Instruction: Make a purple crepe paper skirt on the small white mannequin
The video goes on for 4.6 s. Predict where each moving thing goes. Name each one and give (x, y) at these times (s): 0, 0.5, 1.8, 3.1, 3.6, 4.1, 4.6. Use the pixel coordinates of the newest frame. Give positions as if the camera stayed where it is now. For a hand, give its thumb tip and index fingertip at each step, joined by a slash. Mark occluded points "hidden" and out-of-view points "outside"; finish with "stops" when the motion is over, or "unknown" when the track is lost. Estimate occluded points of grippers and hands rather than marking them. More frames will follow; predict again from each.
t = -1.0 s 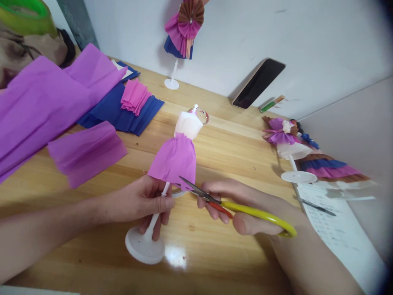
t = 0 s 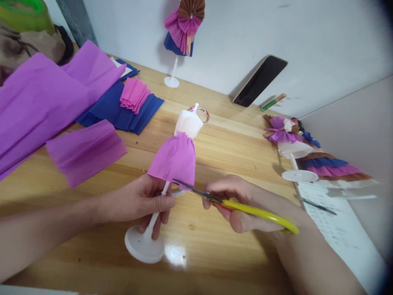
left hand: (183, 205)/(162, 216) (183, 209)/(163, 213) (182, 207)/(165, 214) (186, 208)/(166, 212) (185, 209)/(165, 215) (182, 213)/(165, 210) (178, 207)/(166, 211)
right hand: (231, 241)/(210, 218) (234, 246)/(211, 220) (226, 232)/(198, 214) (224, 236)/(199, 213) (229, 235)/(204, 215) (232, 248)/(206, 217) (226, 257)/(206, 221)

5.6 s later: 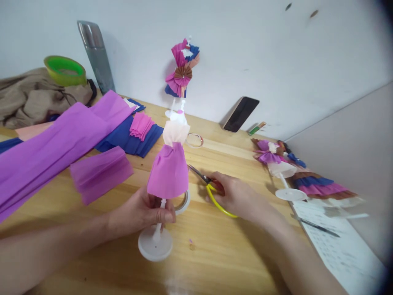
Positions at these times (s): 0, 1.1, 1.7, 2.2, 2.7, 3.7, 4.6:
small white mannequin with purple skirt: (170, 168) (187, 166) (198, 166) (199, 171) (198, 172) (192, 175) (166, 145)
scissors with yellow and red handles: (213, 186) (215, 194) stops
left hand: (176, 223)/(165, 222) (180, 210)/(160, 212) (181, 185)/(177, 206) (201, 164)/(192, 171) (202, 160)/(197, 165) (208, 156)/(197, 165) (175, 121)/(173, 128)
right hand: (208, 196)/(201, 183) (193, 128)/(187, 129) (212, 132)/(196, 128) (206, 136)/(193, 137) (204, 137)/(192, 140) (200, 139)/(186, 144) (181, 164)/(174, 133)

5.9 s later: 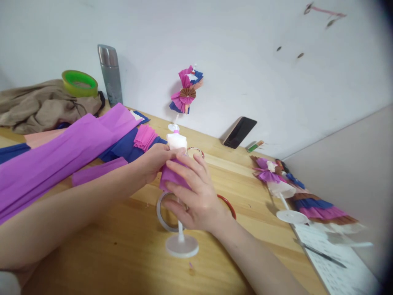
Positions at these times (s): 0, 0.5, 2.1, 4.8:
small white mannequin with purple skirt: (175, 170) (176, 159) (195, 154) (196, 154)
large purple crepe paper sheet: (60, 156) (60, 156) (60, 156) (1, 170)
left hand: (185, 154)/(183, 164) (185, 140)/(178, 150) (157, 106)/(159, 131) (120, 124)/(116, 126)
right hand: (163, 199)/(162, 191) (176, 208)/(183, 213) (176, 174)/(174, 177) unknown

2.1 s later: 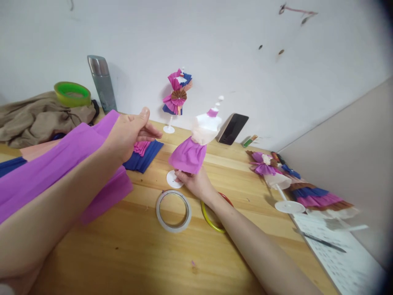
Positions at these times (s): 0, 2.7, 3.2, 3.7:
large purple crepe paper sheet: (58, 160) outside (60, 178) (39, 179)
pleated pink crepe paper stack: (141, 147) (141, 147) (141, 147) (147, 137)
left hand: (148, 111)/(152, 135) (114, 131)/(110, 133) (112, 131)/(109, 130) (143, 146)/(140, 146)

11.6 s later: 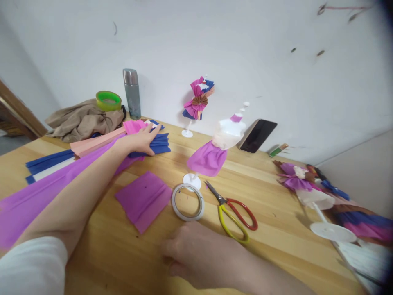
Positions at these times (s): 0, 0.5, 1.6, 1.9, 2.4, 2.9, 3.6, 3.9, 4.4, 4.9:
pleated blue crepe paper stack: (155, 143) (146, 140) (147, 144) stops
small pink crepe paper piece: hidden hidden (212, 201) (210, 216) (202, 233) (195, 232) (203, 229) (202, 229) (203, 223) (202, 213)
left hand: (147, 152)/(157, 132) (134, 163)/(138, 171) (209, 220)/(193, 217) (212, 214)/(202, 237) (205, 224)/(190, 237) (197, 241)/(185, 239) (204, 232)/(192, 238) (207, 237)/(201, 232) (204, 223)/(195, 234) (195, 210)/(191, 220)

